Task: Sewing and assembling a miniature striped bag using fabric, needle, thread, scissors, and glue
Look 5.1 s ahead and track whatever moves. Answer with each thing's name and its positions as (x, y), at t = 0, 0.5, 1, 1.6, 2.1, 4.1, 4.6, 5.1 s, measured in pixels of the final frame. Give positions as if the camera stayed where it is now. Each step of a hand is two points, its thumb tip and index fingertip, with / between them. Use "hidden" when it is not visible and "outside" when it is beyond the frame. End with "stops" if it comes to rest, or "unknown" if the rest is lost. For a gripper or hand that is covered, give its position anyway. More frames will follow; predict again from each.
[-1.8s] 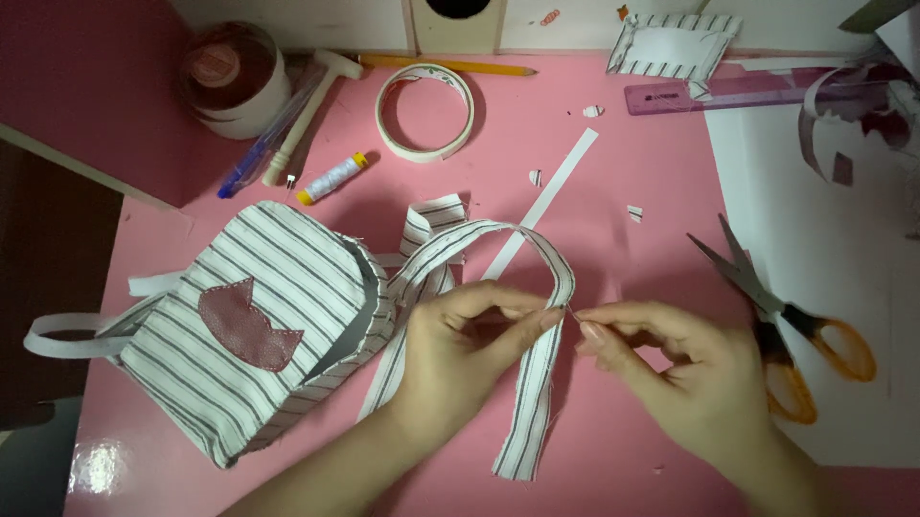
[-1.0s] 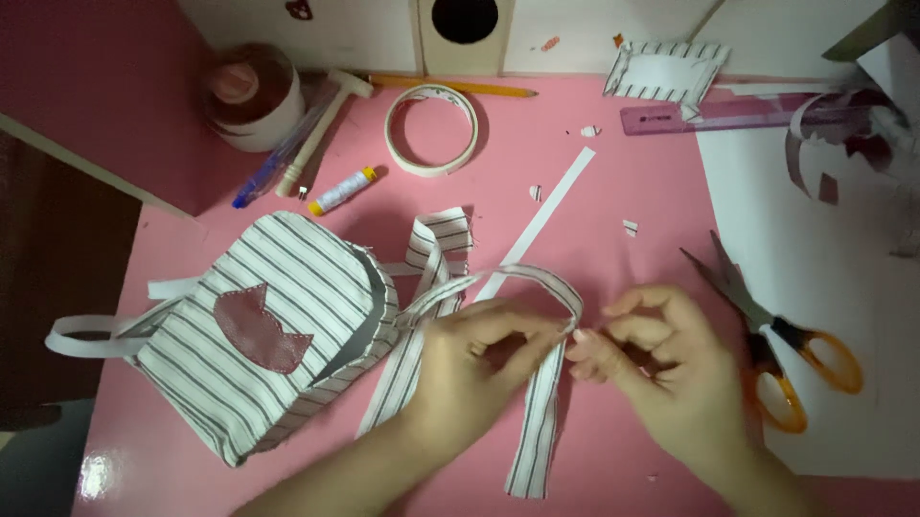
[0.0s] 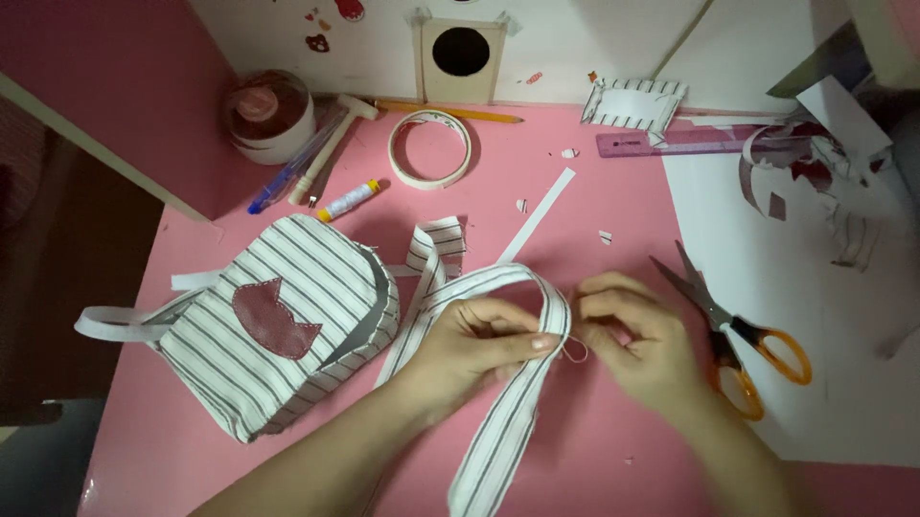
striped fabric strap: (553, 327) (543, 311) (592, 403) (574, 377) (547, 392) stops
orange-handled scissors: (726, 322) (726, 322) (726, 322) (726, 322) (721, 321) outside (611, 475) (709, 378)
left hand: (548, 345)/(542, 332) (545, 347)/(549, 276) (616, 423)/(622, 442) (584, 393)/(584, 364) (504, 414)/(506, 394) (506, 438)/(506, 435) (502, 434)/(507, 433) (488, 419)/(491, 420)
right hand: (572, 322)/(574, 315) (625, 276)/(620, 267) (690, 300)/(679, 290) (595, 391)/(601, 377) (758, 387)/(776, 350) outside unknown

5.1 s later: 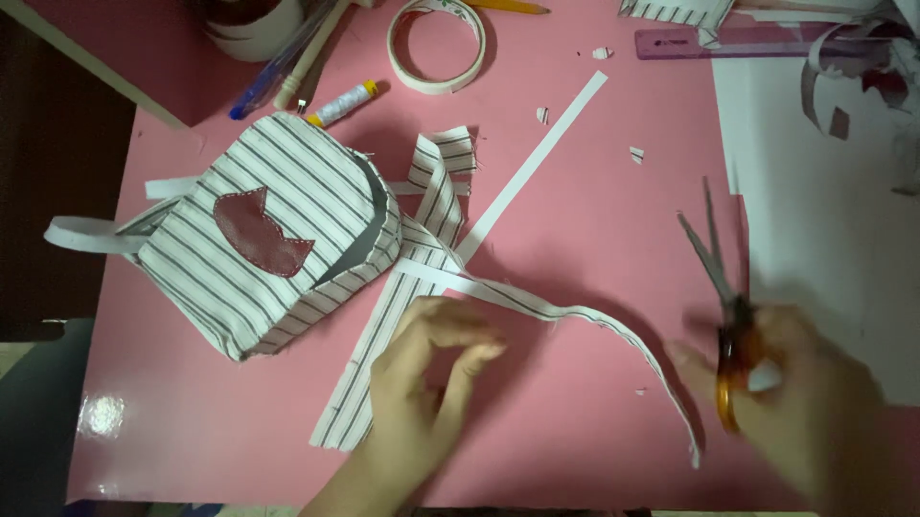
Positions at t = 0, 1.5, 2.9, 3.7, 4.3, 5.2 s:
striped fabric strap: (558, 313) (586, 296) (621, 284) (604, 283) (619, 282) (629, 278)
orange-handled scissors: (735, 312) (731, 265) stops
left hand: (493, 341)/(496, 342) (562, 291)/(562, 284) (599, 277)/(590, 269) (592, 265)/(592, 259) (612, 284)/(613, 260) (605, 265)/(603, 258)
right hand: (678, 372)/(735, 362) (592, 285)/(599, 270) (601, 267)/(602, 262) (625, 256)/(623, 258) (648, 251)/(645, 247) (596, 279)/(616, 234)

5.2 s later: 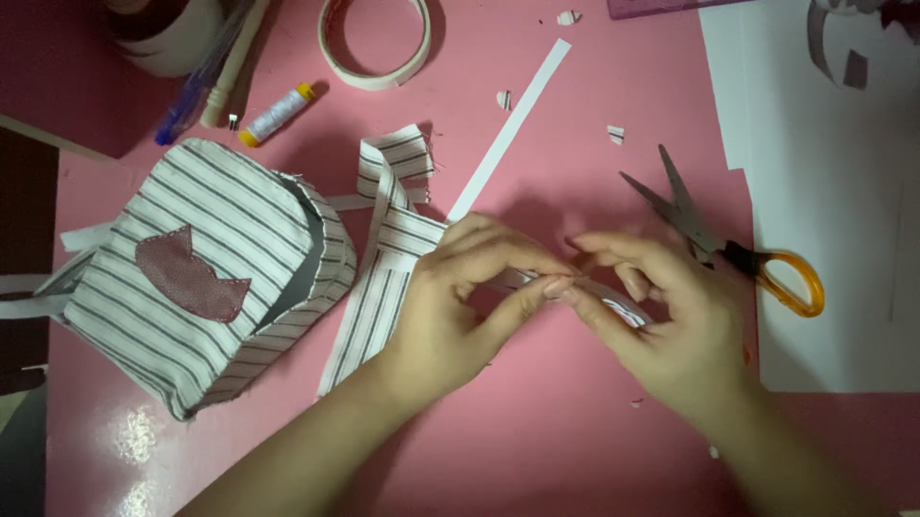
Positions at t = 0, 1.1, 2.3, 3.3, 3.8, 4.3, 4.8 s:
striped fabric strap: (597, 294) (560, 290) (549, 275) (576, 282) (576, 286) (552, 289) (578, 289)
left hand: (564, 286)/(561, 276) (548, 269)/(551, 268) (519, 238)/(509, 239) (573, 296)/(570, 241) (559, 283)/(565, 277) (554, 267)/(553, 260) (554, 280)/(550, 276)
right hand: (564, 292)/(583, 239) (578, 272)/(576, 266) (627, 270)/(611, 300) (596, 267)/(612, 267) (596, 279)/(580, 246) (567, 280)/(568, 267) (565, 277)/(570, 270)

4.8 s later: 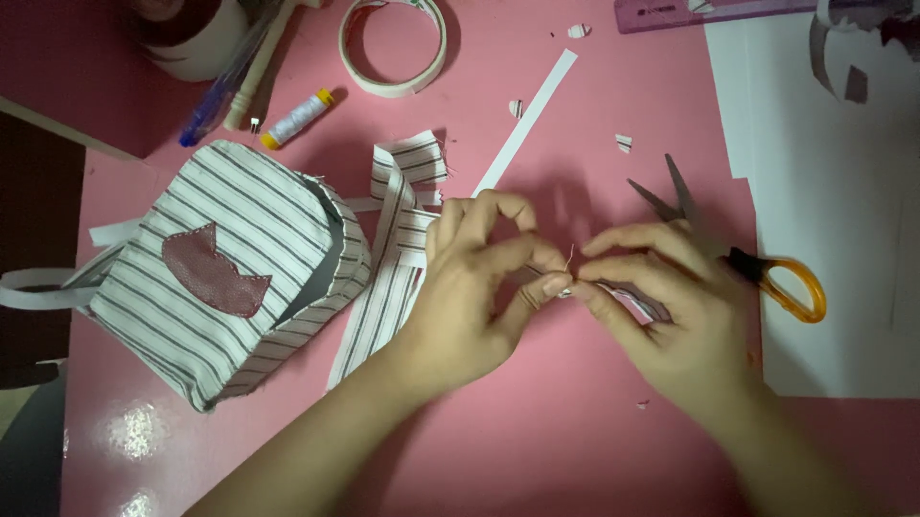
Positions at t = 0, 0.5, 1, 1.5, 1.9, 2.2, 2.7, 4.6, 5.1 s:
striped fabric strap: (589, 289) (594, 284) (563, 262) (602, 288) (595, 287) (599, 296) (590, 294) (591, 307) (476, 475)
orange-handled scissors: (727, 258) (727, 258) (727, 258) (727, 258) (733, 264) (774, 301) (634, 396) (653, 358) (883, 327)
left hand: (566, 280)/(562, 276) (571, 279)/(569, 277) (535, 234)/(529, 237) (577, 288)/(576, 278) (545, 258)/(544, 255) (546, 263)/(547, 256) (549, 260)/(547, 254) (518, 266)/(521, 260) outside/(380, 514)
right hand: (576, 277)/(581, 270) (582, 282)/(590, 282) (620, 264)/(624, 292) (622, 259)/(650, 246) (738, 337)/(782, 292) (793, 358)/(792, 329) (661, 434)/(625, 418) (649, 455)/(646, 445) (861, 398)/(859, 368)

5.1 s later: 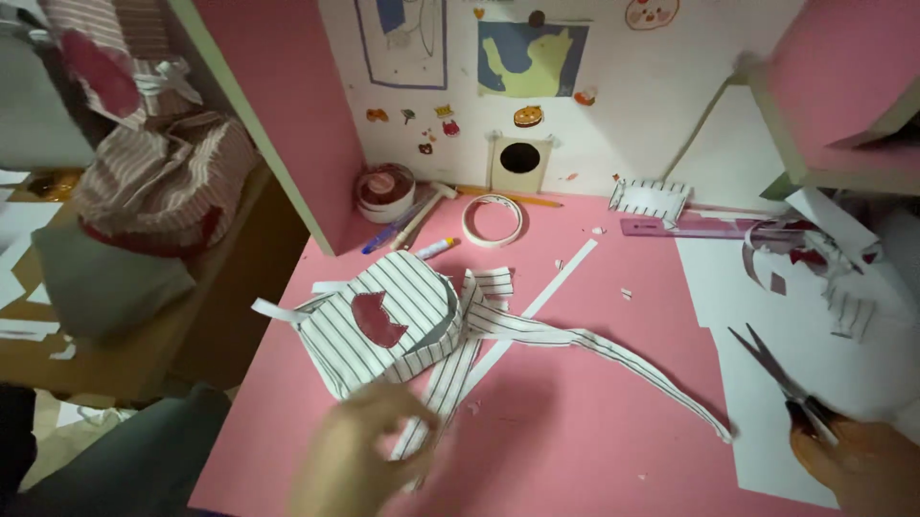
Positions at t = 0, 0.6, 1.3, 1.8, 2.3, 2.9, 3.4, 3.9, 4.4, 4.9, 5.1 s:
orange-handled scissors: (796, 396) (768, 359) (759, 349) stops
white thread spool with yellow ends: (436, 247) (436, 247) (436, 247) (436, 247) (416, 212) (533, 291) (524, 251) (507, 280) (490, 331) (491, 350) (530, 353)
left hand: (420, 441)/(432, 428) (276, 450)/(267, 414) (488, 399)/(492, 396) (493, 383)/(492, 379) (489, 385)/(484, 391) (495, 279)/(492, 257) (420, 264)/(437, 263) (300, 336)/(277, 288) (462, 321)/(456, 320) (397, 348)/(405, 362) (451, 369)/(444, 349)
right hand: (798, 459)/(791, 433) (801, 423)/(810, 426) (686, 406)/(686, 398) (460, 254)/(473, 255) (432, 222)/(438, 215) (514, 291)/(521, 277) (543, 272)/(548, 260) (529, 293)/(530, 279) (509, 333)/(504, 316) (515, 347)/(507, 325) (556, 359)/(565, 332)

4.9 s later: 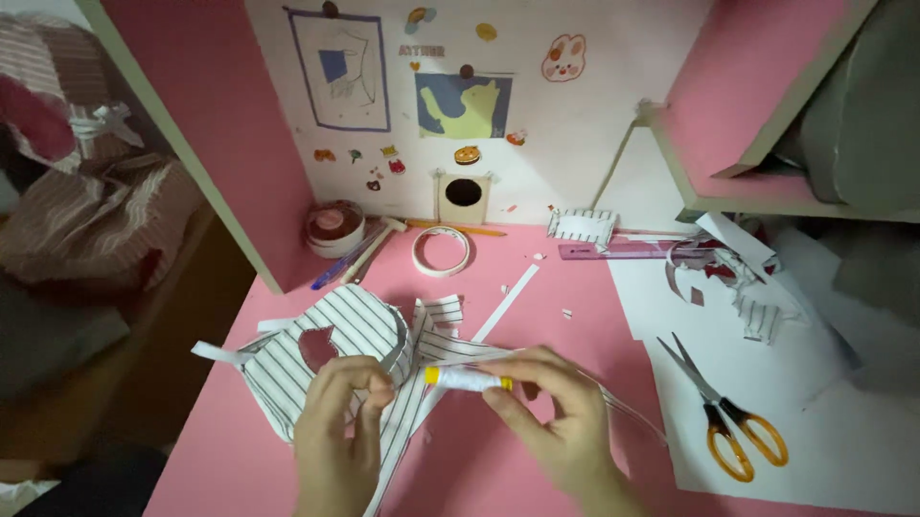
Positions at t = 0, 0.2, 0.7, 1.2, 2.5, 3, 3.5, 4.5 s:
white thread spool with yellow ends: (467, 379) (507, 382) (524, 443) (520, 478) (636, 473) (744, 328) (680, 287) (650, 305)
left hand: (383, 385)/(389, 398) (431, 404)/(426, 385) (467, 434)/(465, 429) (430, 433)/(460, 419) unknown
right hand: (489, 384)/(483, 364) (525, 397)/(533, 372) (540, 462)/(550, 429) (560, 487)/(555, 489) (663, 481)/(651, 459) (762, 340)/(748, 337) (682, 280)/(694, 264) unknown

